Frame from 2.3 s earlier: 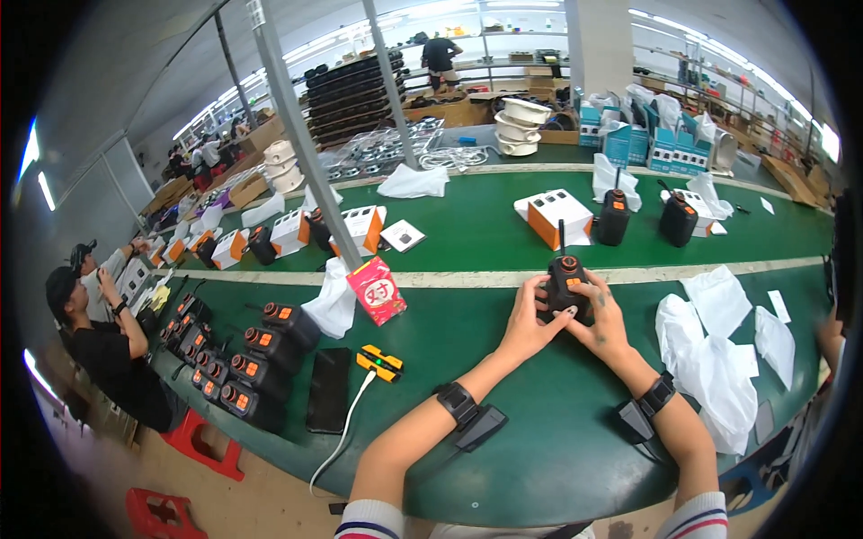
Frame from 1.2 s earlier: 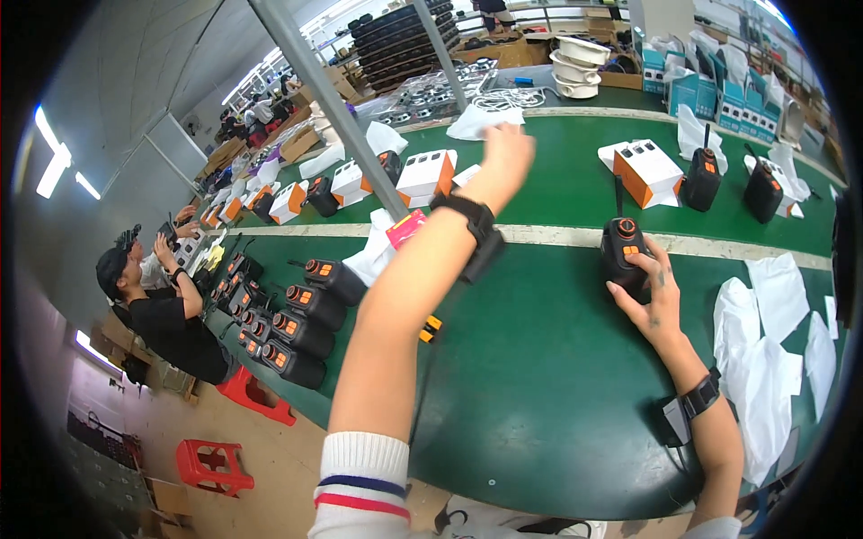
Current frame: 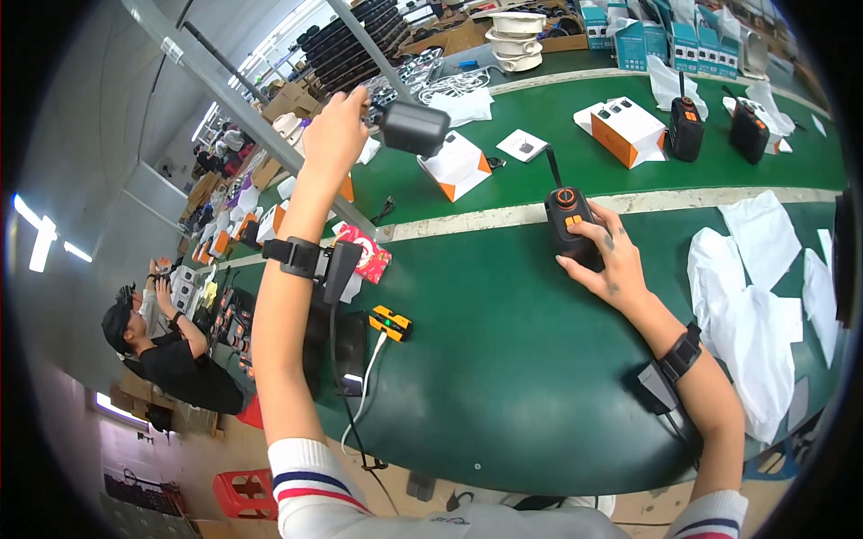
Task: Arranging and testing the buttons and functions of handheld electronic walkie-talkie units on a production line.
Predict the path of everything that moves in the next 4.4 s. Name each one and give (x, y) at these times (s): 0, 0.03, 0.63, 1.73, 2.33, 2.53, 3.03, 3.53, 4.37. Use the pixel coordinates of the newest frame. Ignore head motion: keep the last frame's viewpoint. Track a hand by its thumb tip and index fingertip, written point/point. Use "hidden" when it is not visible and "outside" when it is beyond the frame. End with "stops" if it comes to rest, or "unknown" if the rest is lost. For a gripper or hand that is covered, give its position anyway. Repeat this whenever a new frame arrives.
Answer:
black walkie-talkie with orange buttons: (573, 226) (572, 227) (562, 245) (528, 252) (525, 248) (520, 248) (518, 248) stops
black walkie-talkie with orange buttons: (413, 128) (418, 130) (485, 266) (469, 275) (471, 276) (467, 275) stops
left hand: (353, 118)/(360, 104) (357, 115)/(365, 99) (434, 249)/(441, 242) (475, 301)/(467, 251) (476, 302)/(463, 251) (473, 303)/(459, 250) stops
right hand: (565, 262)/(574, 227) (565, 261)/(574, 226) (557, 279)/(563, 240) (533, 287)/(531, 256) (536, 281)/(529, 257) (534, 279)/(525, 256) (531, 276)/(522, 255) stops

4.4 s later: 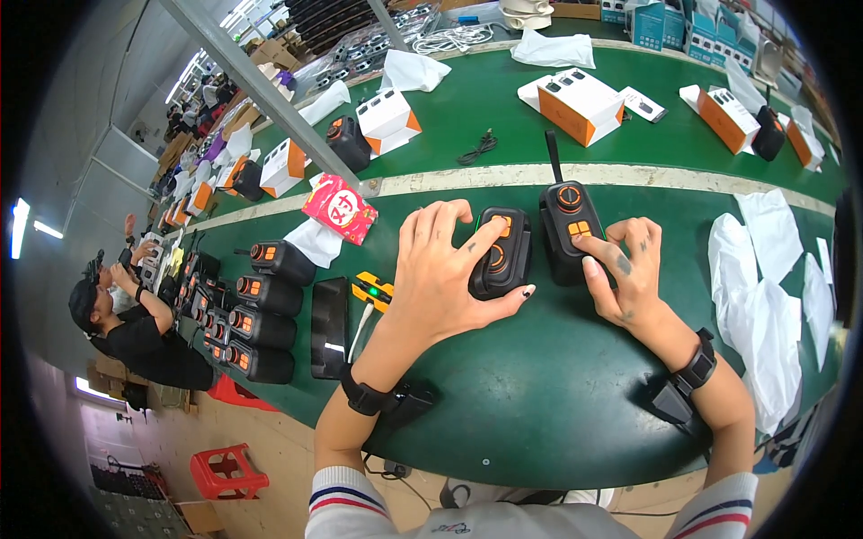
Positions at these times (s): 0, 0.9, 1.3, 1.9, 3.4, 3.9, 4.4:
black walkie-talkie with orange buttons: (573, 229) (572, 229) (554, 221) (538, 248) (481, 246) (457, 259) (436, 257)
black walkie-talkie with orange buttons: (500, 252) (500, 251) (483, 266) (479, 265) (441, 263) (420, 256) (420, 256)
black walkie-talkie with orange buttons: (348, 143) (348, 143) (348, 143) (348, 143) (348, 143) (363, 142) (316, 217)
left hand: (517, 288)/(502, 225) (511, 288)/(497, 227) (448, 288)/(465, 219) (441, 241)/(456, 219) (398, 250)/(398, 222) (372, 138)/(383, 156) (292, 159)/(304, 186)
right hand: (588, 260)/(582, 238) (584, 263)/(582, 240) (560, 263)/(574, 202) (582, 276)/(549, 184) (471, 278)/(498, 223) (480, 246)/(480, 227) (457, 247)/(458, 227)

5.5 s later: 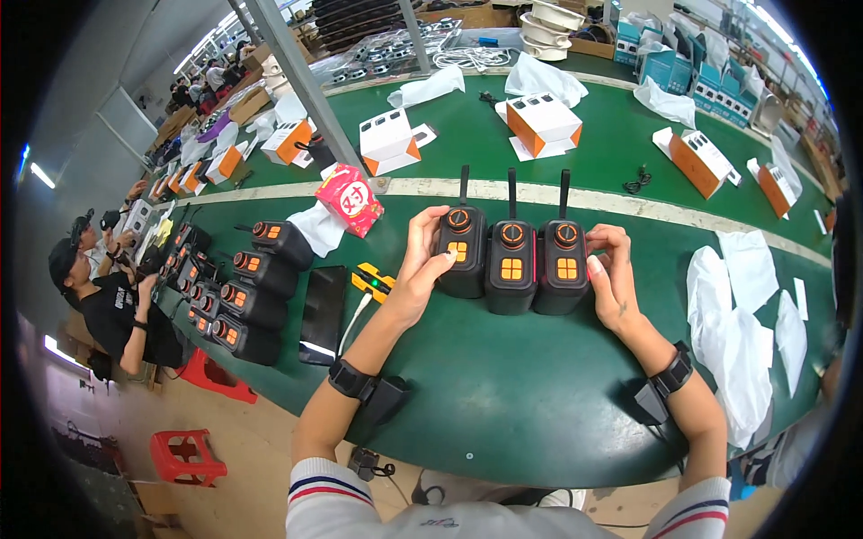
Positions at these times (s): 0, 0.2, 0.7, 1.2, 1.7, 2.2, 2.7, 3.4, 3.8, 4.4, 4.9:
black walkie-talkie with orange buttons: (562, 267) (546, 251) (546, 251) (546, 251) (546, 251) (546, 251) (546, 251) (546, 251) (576, 239) (591, 230) (603, 224)
black walkie-talkie with orange buttons: (460, 251) (457, 257) (447, 258) (443, 259) (435, 260) (423, 258) (415, 258) (404, 257) (467, 244) (519, 235) (519, 235)
black walkie-talkie with orange buttons: (321, 151) (321, 151) (321, 151) (321, 151) (321, 151) (321, 151) (321, 151) (321, 151) (321, 151) (352, 142) (364, 246)
left hand: (452, 257)/(445, 207) (449, 263)/(445, 212) (439, 265)/(438, 216) (433, 264)/(432, 218) (422, 262)/(419, 218) (408, 260)/(404, 215) (392, 249)/(388, 208) (377, 246)/(379, 210) (464, 248)/(446, 210) (349, 132)/(361, 141) (386, 165)/(401, 173)
right hand: (587, 264)/(593, 234) (588, 271)/(593, 239) (552, 288)/(556, 263) (564, 282)/(557, 269) (464, 294)/(474, 264) (483, 279)/(472, 276) (417, 265)/(410, 250) (377, 275)/(383, 262) (370, 226)/(379, 221) (390, 134)/(387, 153) (399, 160)/(412, 163)

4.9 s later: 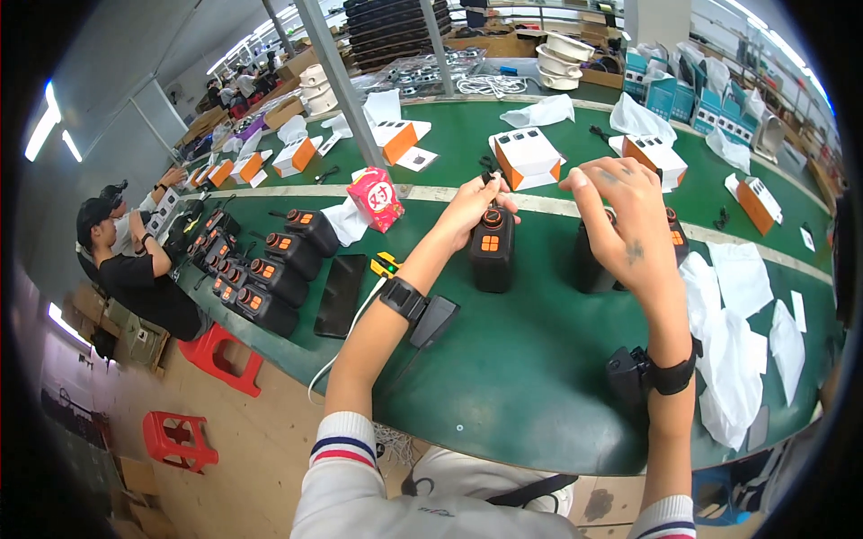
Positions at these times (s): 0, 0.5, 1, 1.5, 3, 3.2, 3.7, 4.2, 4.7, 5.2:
black walkie-talkie with orange buttons: (673, 240) (673, 240) (673, 240) (673, 240) (673, 240) (670, 244) (635, 289) stops
black walkie-talkie with orange buttons: (576, 263) (576, 263) (576, 263) (576, 263) (576, 263) (576, 263) (597, 293) stops
black walkie-talkie with orange buttons: (593, 256) (593, 256) (593, 256) (593, 256) (593, 256) (593, 256) (559, 283) stops
black walkie-talkie with orange buttons: (492, 248) (497, 251) (490, 237) (504, 239) (556, 240) (571, 241) (512, 275) stops
left hand: (497, 175)/(505, 184) (489, 254)/(482, 199) (488, 249)/(477, 204) (484, 236)/(483, 206) (551, 239)/(545, 190) (567, 239)/(561, 188) (505, 281)/(500, 224) (537, 353)/(559, 315) (534, 361)/(555, 320) (534, 366)/(557, 330)
right hand: (585, 183)/(580, 185) (535, 254)/(515, 242) (501, 264)/(499, 253) (499, 278)/(490, 251) (689, 200)/(682, 193) (673, 202)/(661, 205) (645, 252)/(636, 245) (611, 321)/(616, 304) (584, 359)/(603, 317) (582, 354)/(602, 315)

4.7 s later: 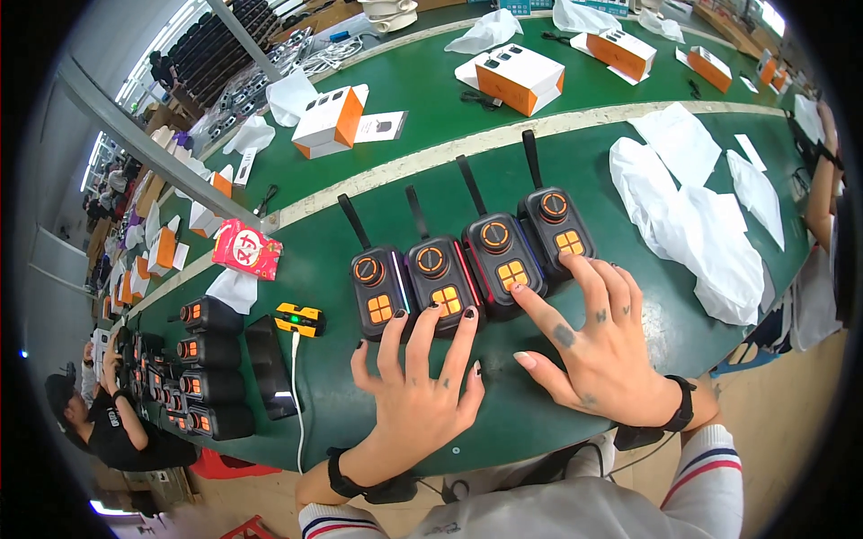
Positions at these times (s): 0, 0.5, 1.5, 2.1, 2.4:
left hand: (465, 372)/(464, 321) (468, 376)/(474, 329) (471, 372)/(494, 340) stops
right hand: (524, 356)/(527, 294) (519, 346)/(526, 289) (537, 330)/(531, 288) unknown

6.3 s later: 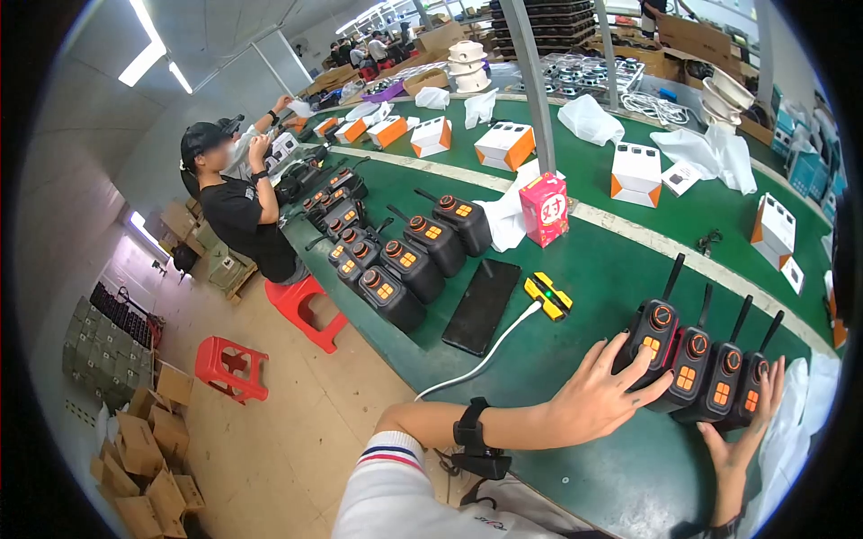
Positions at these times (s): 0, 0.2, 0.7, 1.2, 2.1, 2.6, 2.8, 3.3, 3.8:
black walkie-talkie with orange buttons: (747, 392) (749, 392) (762, 393) (796, 353) (800, 261) (823, 283) stops
black walkie-talkie with orange buttons: (717, 384) (720, 385) (736, 385) (778, 341) (782, 249) (812, 272) stops
black walkie-talkie with orange buttons: (685, 369) (687, 371) (706, 372) (763, 330) (768, 236) (802, 260) stops
black walkie-talkie with orange buttons: (649, 345) (649, 345) (658, 344) (692, 277) (701, 203) (724, 218) stops
left hand: (633, 402)/(670, 371) (632, 404)/(666, 373) (632, 406)/(666, 379) (687, 326)/(709, 283) (700, 249)/(706, 204) (703, 308)/(713, 275) stops
right hand: (705, 421)/(759, 379) (701, 423)/(761, 379) (685, 431)/(744, 392) (709, 343)/(755, 304) (722, 265)/(754, 230) (716, 291)/(723, 271) stops

